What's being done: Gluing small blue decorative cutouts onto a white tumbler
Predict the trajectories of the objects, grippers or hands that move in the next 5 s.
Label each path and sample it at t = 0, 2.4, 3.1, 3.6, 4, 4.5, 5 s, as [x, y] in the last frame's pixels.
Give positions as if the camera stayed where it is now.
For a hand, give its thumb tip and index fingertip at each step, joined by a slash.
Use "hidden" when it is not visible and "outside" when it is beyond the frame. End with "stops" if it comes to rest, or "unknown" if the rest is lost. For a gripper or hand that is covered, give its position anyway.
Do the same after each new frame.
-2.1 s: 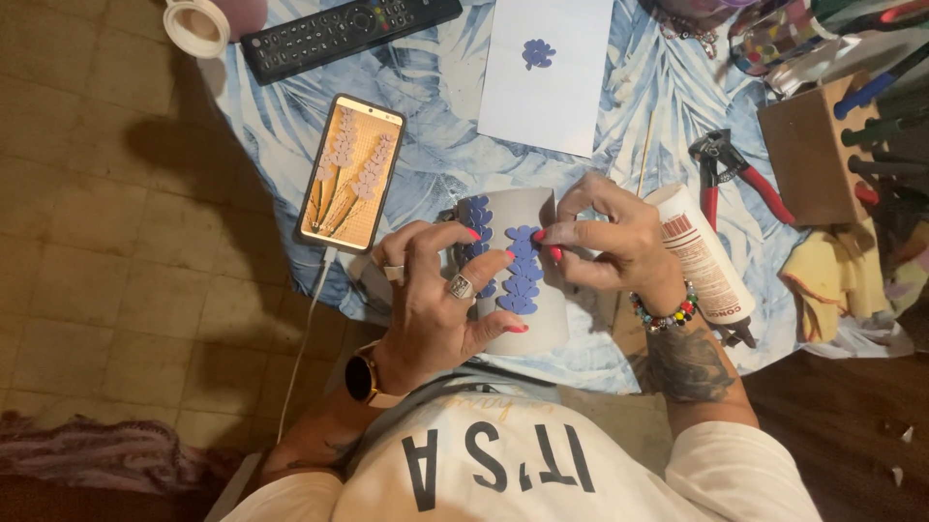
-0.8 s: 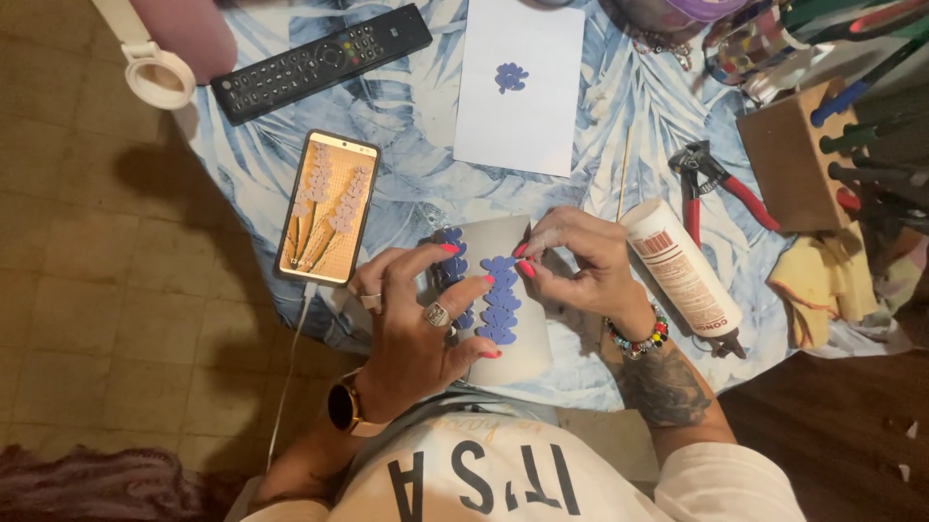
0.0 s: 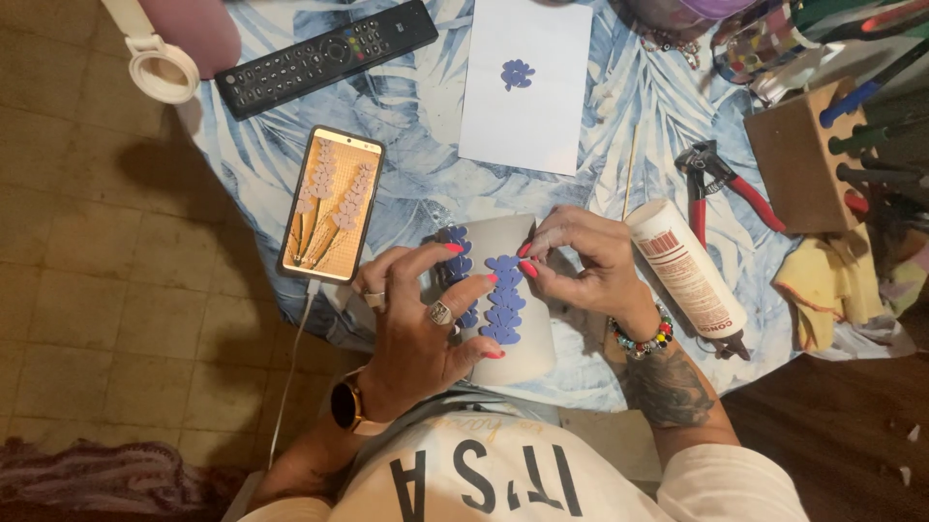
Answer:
small blue petal cutout: hidden hidden hidden [511, 78] [506, 79] [608, 193] [615, 382]
right hand: [518, 261]/[526, 255] [639, 419]/[628, 392] [595, 170]/[586, 159] [525, 99]/[512, 82] [520, 96]/[509, 83] [612, 189]/[612, 186] [616, 379]/[630, 383]

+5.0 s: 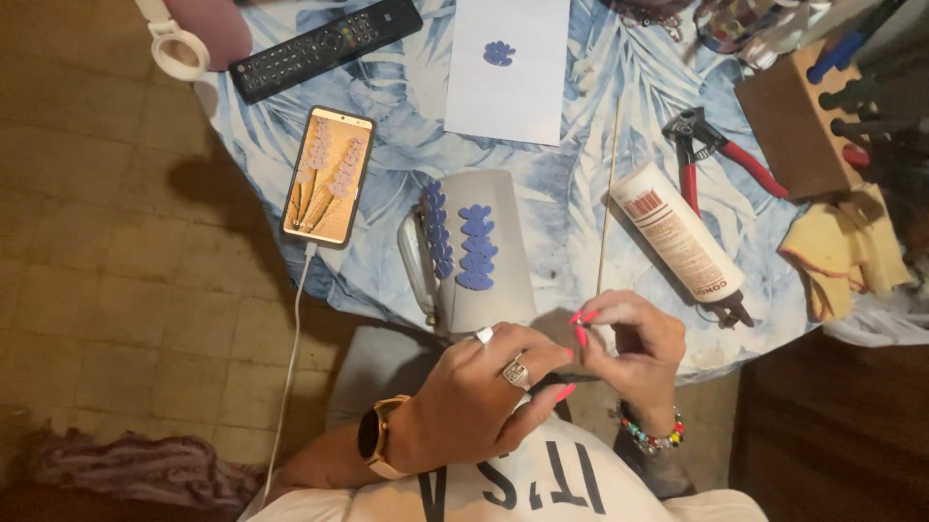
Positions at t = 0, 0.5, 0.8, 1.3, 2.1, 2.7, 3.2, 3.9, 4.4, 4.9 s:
white glue bottle with black nozzle: [678, 238] [678, 238] [678, 238] [678, 238] [678, 238] [678, 238] [678, 238] [678, 238] [678, 238] [876, 235]
small blue petal cutout: [578, 325] [795, 337] [799, 329] [720, 288] [595, 253] [602, 261] [566, 361] [605, 416] [602, 391] [579, 357]
left hand: [561, 389]/[567, 351] [380, 387]/[388, 317] [312, 355]/[334, 280] [309, 319]/[350, 249] [454, 344]/[480, 320] [488, 359]/[508, 340] [553, 396]/[558, 360] [602, 432]/[609, 410] [595, 399]/[596, 388] [573, 367]/[565, 358]
right hand: [580, 322]/[591, 324] [800, 331]/[801, 334] [805, 331]/[824, 333] [730, 291]/[737, 291] [603, 261]/[595, 248] [609, 269]/[596, 254] [585, 375]/[577, 367] [625, 429]/[613, 418] [671, 306]/[692, 265] [770, 299]/[813, 292]

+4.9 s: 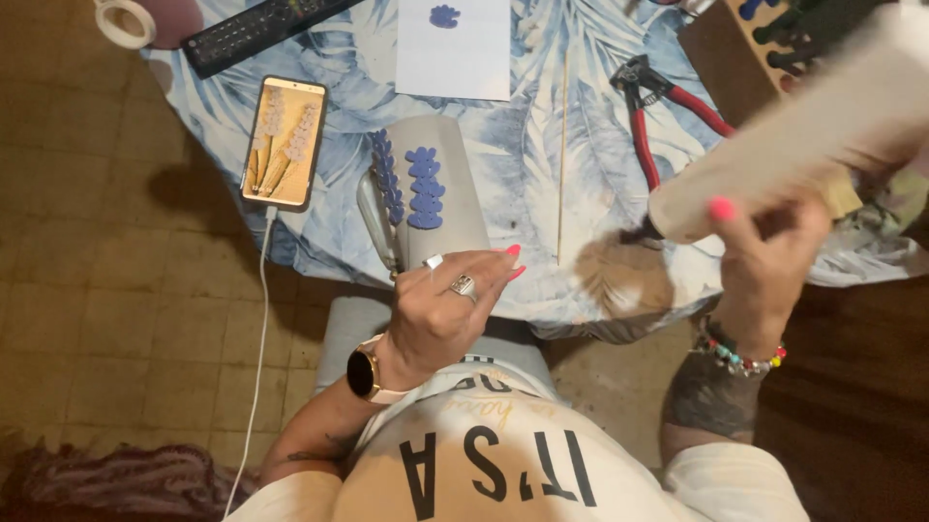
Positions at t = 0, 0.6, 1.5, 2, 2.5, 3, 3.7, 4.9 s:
white glue bottle with black nozzle: [798, 128] [786, 226] [784, 241] [784, 255] [855, 196] [646, 194] [641, 211] [641, 211]
small blue petal cutout: [521, 260] [538, 269] [533, 270] [539, 278] [554, 293] [550, 289] [556, 277] [557, 278]
left hand: [516, 270]/[509, 261] [530, 268]/[526, 269] [527, 268]/[522, 275] [531, 272]/[525, 282] [549, 303]/[532, 307] [539, 291]/[558, 294] [544, 271]/[558, 275] [505, 302]/[556, 283]
right hand: [705, 200]/[747, 190] [735, 274]/[750, 203] [720, 283]/[775, 217] [720, 296]/[782, 234] [833, 228]/[827, 182] [638, 234]/[668, 185] [567, 285]/[561, 279] [563, 285]/[563, 277]

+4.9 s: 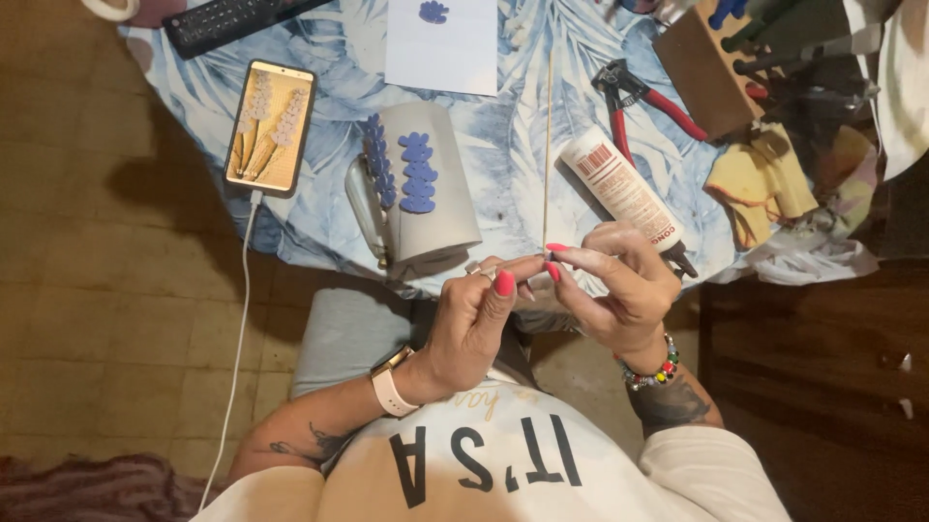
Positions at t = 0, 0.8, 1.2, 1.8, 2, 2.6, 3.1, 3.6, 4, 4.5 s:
small blue petal cutout: [552, 257] [394, 122] [388, 123] [384, 118] [386, 117] [397, 120] stops
left hand: [505, 276]/[551, 261] [327, 164]/[346, 115] [359, 166]/[363, 109] [372, 172]/[371, 108] [371, 171]/[374, 108] [369, 155]/[381, 115] [372, 159]/[381, 113] [372, 157]/[382, 113] [360, 150]/[374, 118] [364, 152]/[372, 112]
right hand: [557, 263]/[558, 255] [410, 124]/[398, 109] [405, 128]/[390, 111] [399, 128]/[387, 105] [400, 126]/[391, 106] [411, 115]/[401, 113] [407, 115]/[398, 113] [408, 112]/[395, 107] [408, 113]/[397, 112] [409, 114]/[400, 117]

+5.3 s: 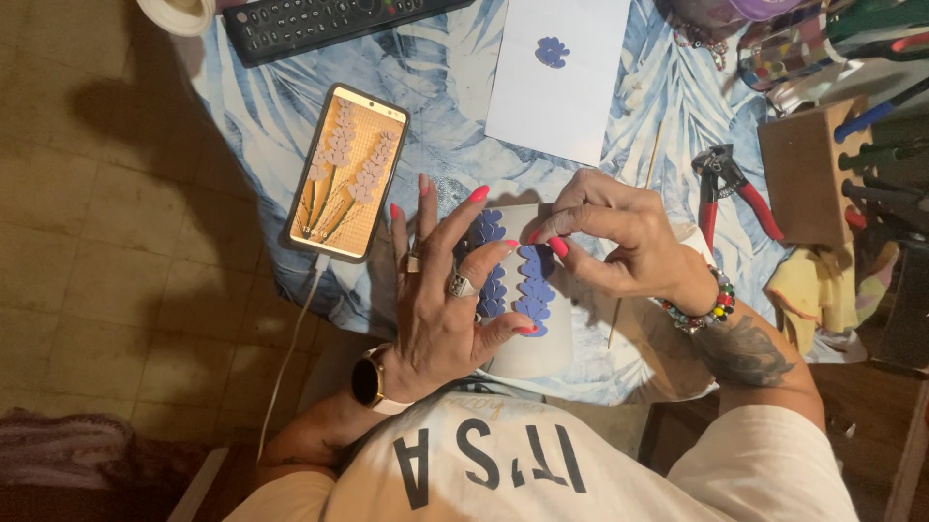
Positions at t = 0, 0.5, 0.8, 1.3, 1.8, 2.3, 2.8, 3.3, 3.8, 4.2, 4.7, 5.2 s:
left hand: [527, 331]/[508, 247] [526, 331]/[507, 247] [524, 333]/[507, 250] [522, 330]/[507, 245] [519, 333]/[507, 250] [518, 332]/[505, 249] [515, 333]/[503, 249] [505, 335]/[494, 250] [640, 488]/[633, 410] outside outside [705, 494]/[710, 421]
right hand: [556, 237]/[537, 236] [556, 236]/[536, 236] [568, 238]/[548, 239] [562, 257]/[538, 244] [570, 234]/[549, 231] [567, 232]/[542, 233] [562, 236]/[534, 236] [581, 298]/[532, 249] outside/[642, 434] outside/[610, 499] outside [825, 456]/[710, 468]

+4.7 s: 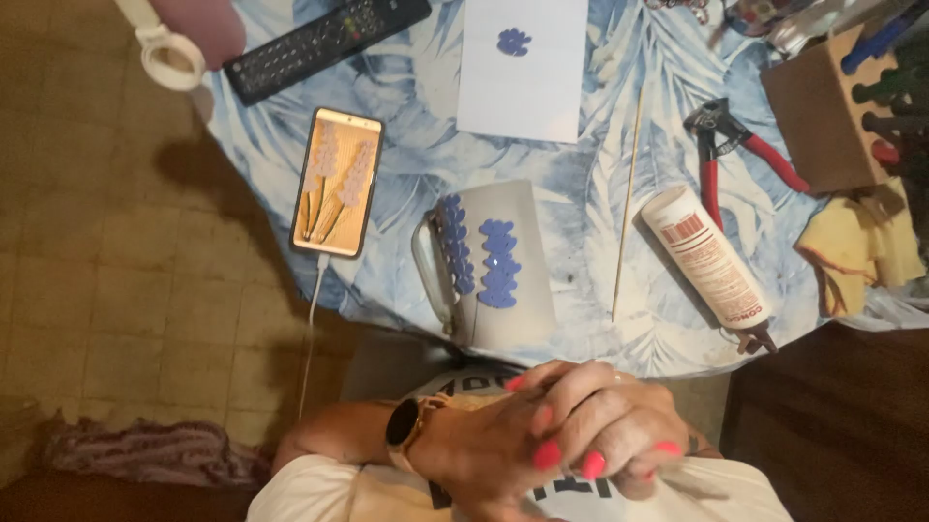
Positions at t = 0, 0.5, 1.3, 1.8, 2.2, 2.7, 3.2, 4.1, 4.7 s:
left hand: outside/[636, 464] [627, 427]/[646, 362] outside/[599, 423] [620, 476]/[590, 408] [629, 466]/[594, 382] [615, 438]/[632, 405] [448, 355]/[400, 374] [417, 270]/[401, 255] [414, 267]/[401, 254]
right hand: [645, 476]/[590, 470] [702, 369]/[630, 401] [702, 456]/[631, 475] [724, 413]/[633, 453] [723, 359]/[648, 425] [838, 291]/[753, 326] [732, 175]/[776, 113] [513, 51]/[513, 36] [513, 51]/[514, 34]

